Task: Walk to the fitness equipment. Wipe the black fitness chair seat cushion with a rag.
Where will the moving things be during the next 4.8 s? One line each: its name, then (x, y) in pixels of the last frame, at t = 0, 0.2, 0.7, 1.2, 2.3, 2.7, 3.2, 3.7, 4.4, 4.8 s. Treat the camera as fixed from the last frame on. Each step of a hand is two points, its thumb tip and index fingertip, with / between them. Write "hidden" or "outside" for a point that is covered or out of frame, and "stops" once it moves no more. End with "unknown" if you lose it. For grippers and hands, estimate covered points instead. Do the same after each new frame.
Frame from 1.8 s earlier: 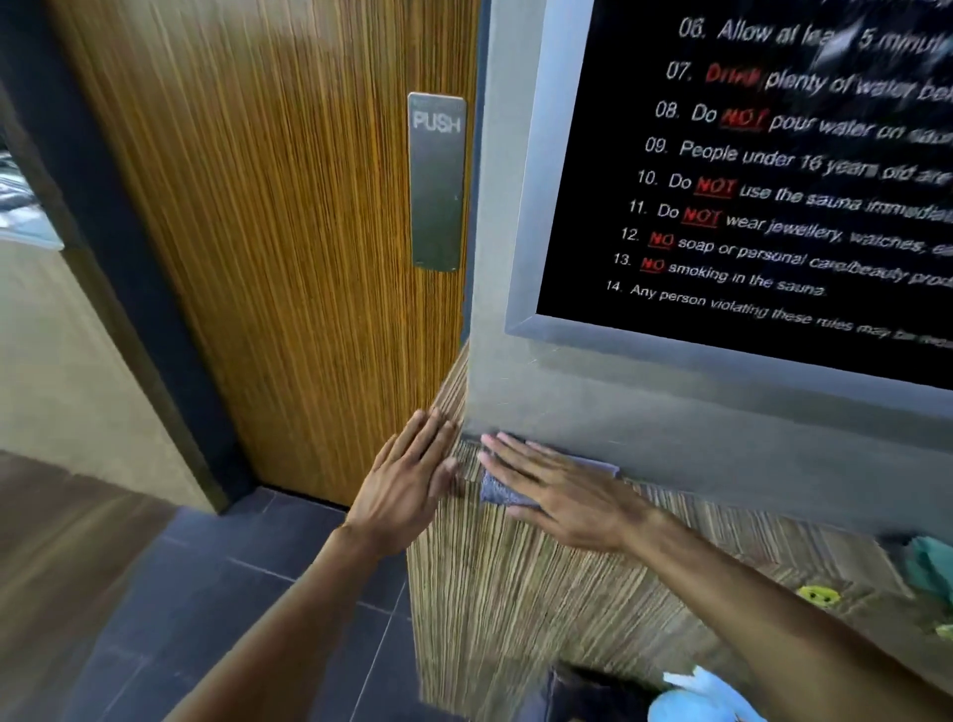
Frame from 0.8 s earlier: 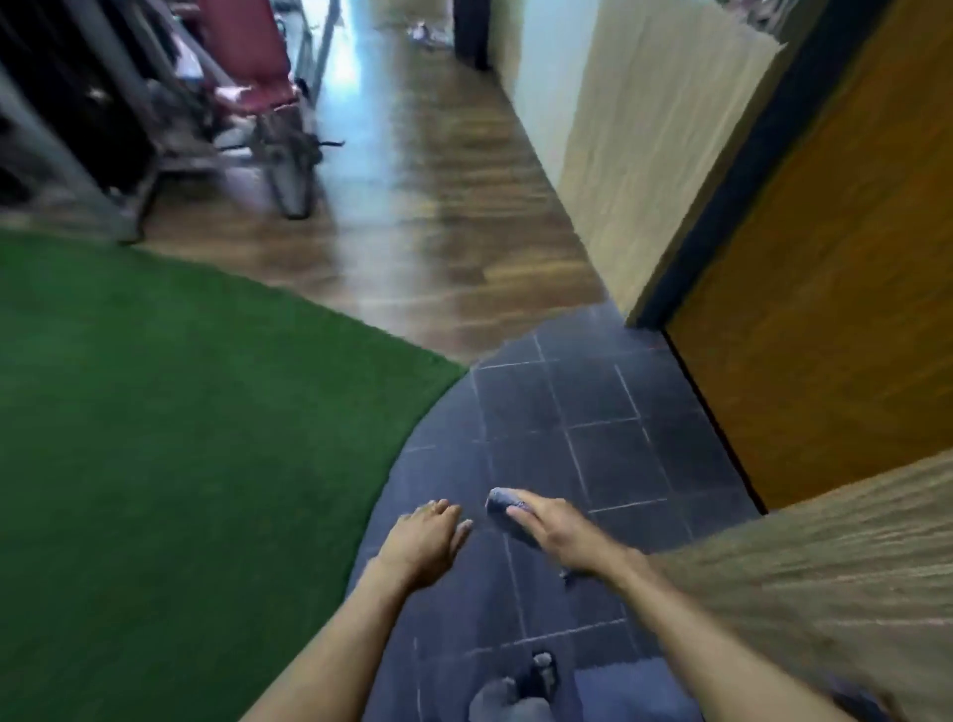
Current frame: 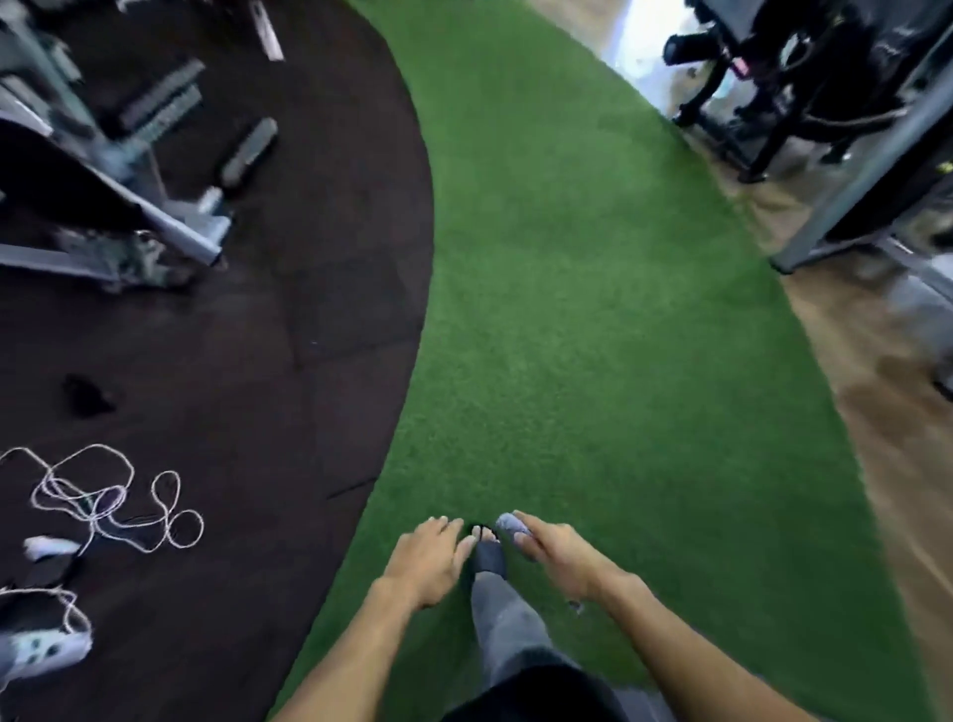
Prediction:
folded grey rag: (515, 529) (463, 436) (389, 242) (347, 115) outside outside outside (76, 45) (83, 87) (85, 98)
left hand: (471, 538)/(459, 522) (428, 436)/(416, 442) (358, 243)/(355, 257) (325, 113)/(323, 129) outside outside outside/(108, 3) (76, 21)/(91, 44) (116, 75)/(118, 86) (121, 77)/(122, 87)
right hand: (516, 536)/(514, 517) (461, 433)/(459, 429) (385, 237)/(386, 244) (346, 110)/(348, 118) outside outside outside (73, 39)/(77, 53) (85, 81)/(77, 94) (90, 94)/(78, 104)

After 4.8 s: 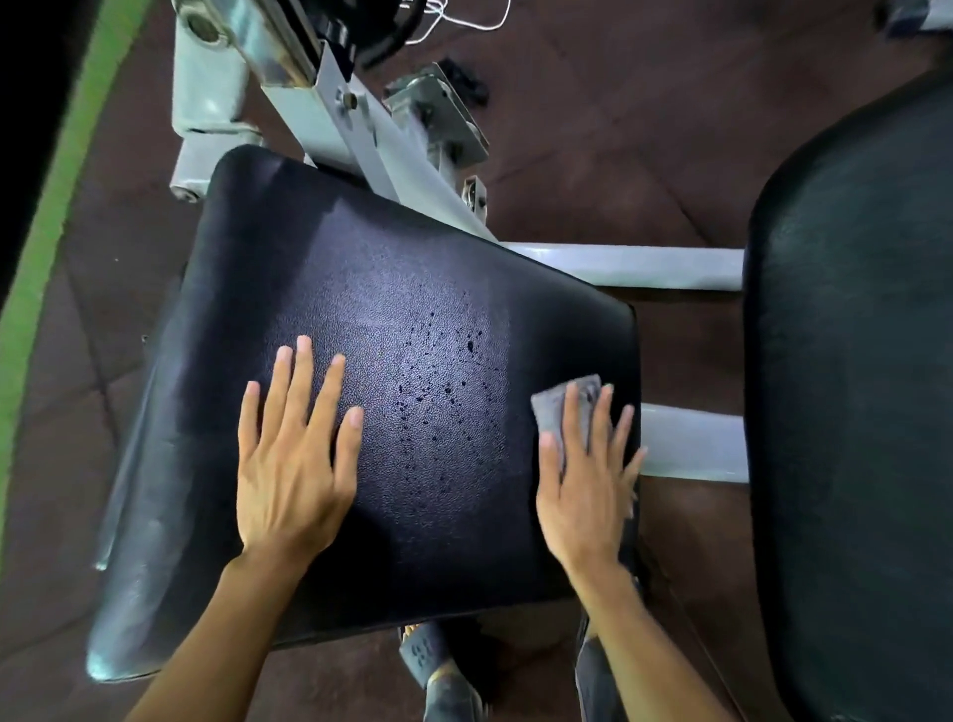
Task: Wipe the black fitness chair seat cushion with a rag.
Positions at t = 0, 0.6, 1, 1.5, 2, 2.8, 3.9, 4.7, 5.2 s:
folded grey rag: (567, 420) (472, 495) (466, 287) (513, 413) (437, 487) (364, 386) (317, 268) (456, 378) (463, 360)
left hand: (348, 414)/(328, 360) (341, 408)/(325, 358) (333, 406)/(323, 356) (319, 406)/(307, 354) (311, 404)/(297, 351) (403, 408)/(374, 351) (349, 261)/(323, 210) (356, 385)/(350, 325) (346, 420)/(343, 353)
right hand: (554, 435)/(581, 390) (452, 538)/(443, 478) (446, 293)/(458, 249) (499, 433)/(497, 382) (420, 526)/(405, 468) (485, 368)/(499, 321) (497, 383)/(508, 333) (481, 370)/(500, 324) (433, 355)/(458, 307)

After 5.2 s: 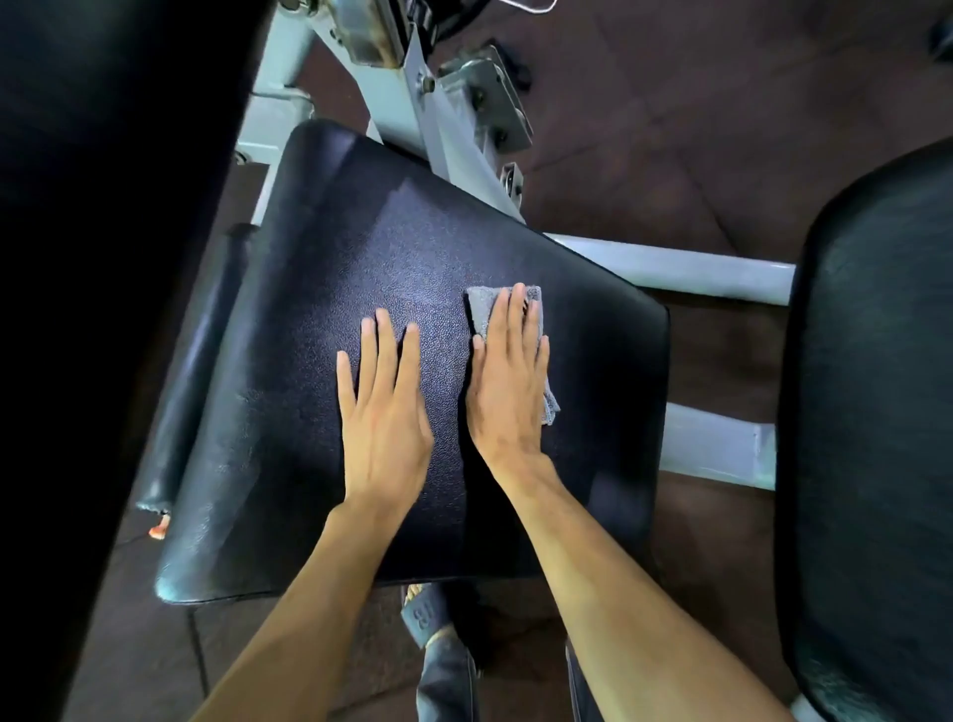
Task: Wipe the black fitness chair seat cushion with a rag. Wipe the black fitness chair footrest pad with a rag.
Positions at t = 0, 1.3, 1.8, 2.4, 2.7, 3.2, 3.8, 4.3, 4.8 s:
folded grey rag: (509, 345) outside hidden hidden hidden outside outside outside outside
left hand: (401, 391)/(400, 328) outside unknown

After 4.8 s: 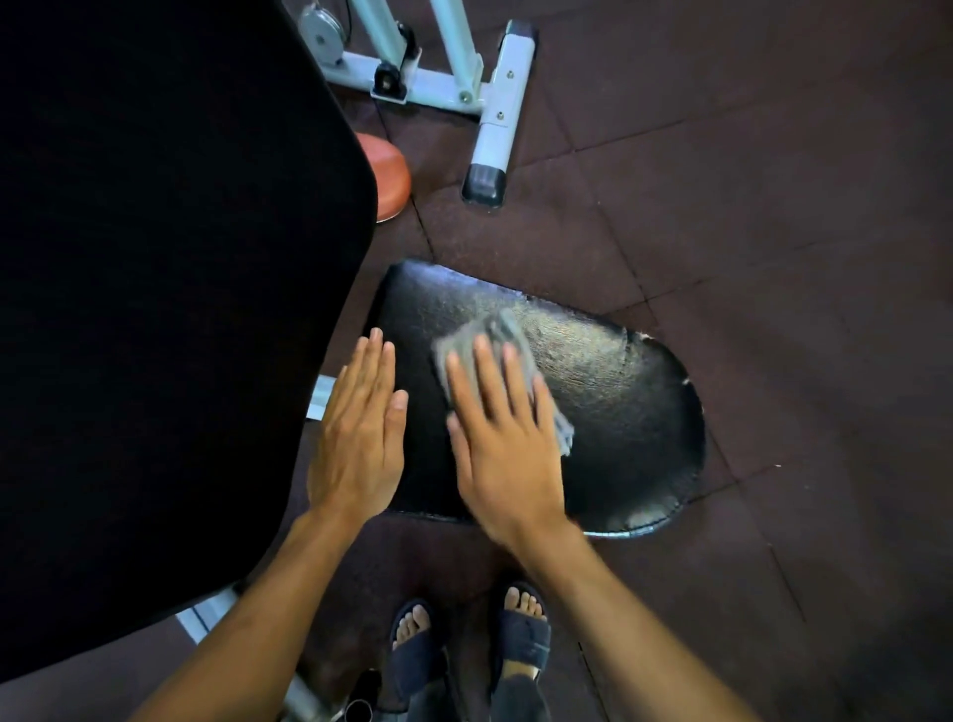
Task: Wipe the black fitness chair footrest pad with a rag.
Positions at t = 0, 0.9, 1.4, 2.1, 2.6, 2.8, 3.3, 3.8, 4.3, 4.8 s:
folded grey rag: (499, 380) (515, 425) (457, 350) (391, 359) (548, 371) (540, 367) (640, 423) (601, 414) (609, 416) outside
left hand: (398, 393)/(386, 344) (418, 396)/(388, 342) (488, 332)/(466, 277) (406, 342)/(378, 294) (575, 346)/(561, 288) (450, 371)/(427, 319) (439, 381)/(418, 332) (443, 383)/(419, 333) (455, 398)/(430, 348) outside
right hand: (461, 418)/(466, 358) (578, 396)/(589, 346) (602, 393)/(611, 344) (605, 399)/(618, 348) (622, 400)/(631, 353) (577, 372)/(603, 317) (589, 457)/(609, 389) (567, 448)/(574, 384) (578, 426)/(584, 373) outside

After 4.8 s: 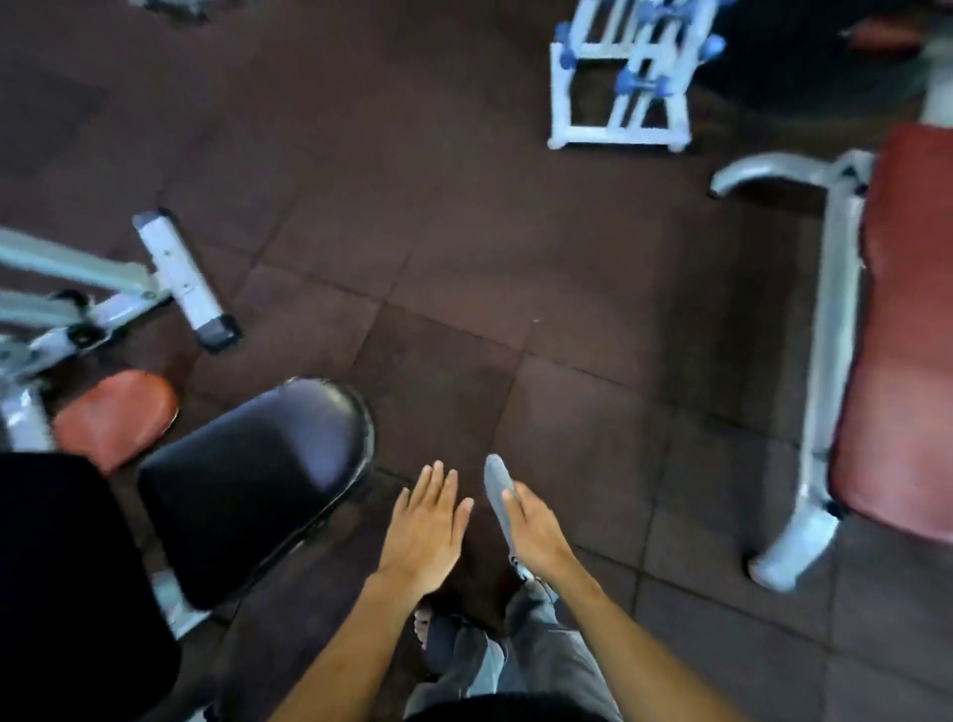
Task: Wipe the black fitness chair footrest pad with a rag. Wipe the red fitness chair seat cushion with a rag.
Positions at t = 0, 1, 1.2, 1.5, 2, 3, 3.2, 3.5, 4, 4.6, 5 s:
folded grey rag: (502, 494) outside outside outside (927, 479) outside (898, 443) outside outside outside outside
left hand: (469, 500)/(451, 472) outside outside outside (946, 389)/outside (945, 385)/outside (946, 385)/outside (949, 380)/outside outside outside outside
right hand: (505, 492)/(498, 490) outside outside outside (915, 454)/(933, 484) (950, 410)/outside (879, 422)/(904, 435) outside outside outside outside

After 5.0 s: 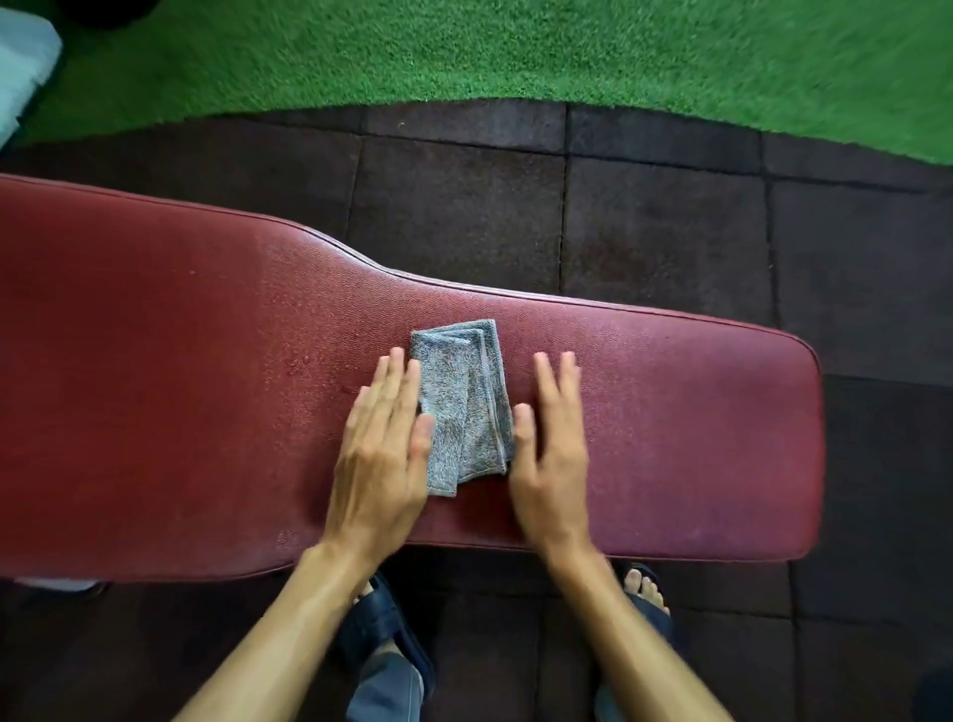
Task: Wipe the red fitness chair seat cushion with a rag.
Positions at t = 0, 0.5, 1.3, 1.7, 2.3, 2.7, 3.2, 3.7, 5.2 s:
folded grey rag: (462, 405) (472, 344) (299, 433) (251, 306) (151, 314) (203, 323) (109, 353) (79, 419) (219, 362)
left hand: (425, 416)/(412, 359) (489, 344)/(482, 290) (326, 444)/(306, 381) (275, 312)/(259, 256) (179, 323)/(163, 261) (219, 324)/(227, 265) (135, 356)/(144, 293) (121, 428)/(116, 358) (47, 429)/(64, 367)
right hand: (525, 407)/(545, 357) (556, 405)/(584, 354) (447, 380)/(471, 326) (435, 382)/(464, 330) (336, 362)/(369, 309) (300, 357)/(327, 307) (240, 352)/(281, 301) (232, 358)/(278, 306) (194, 371)/(221, 318)

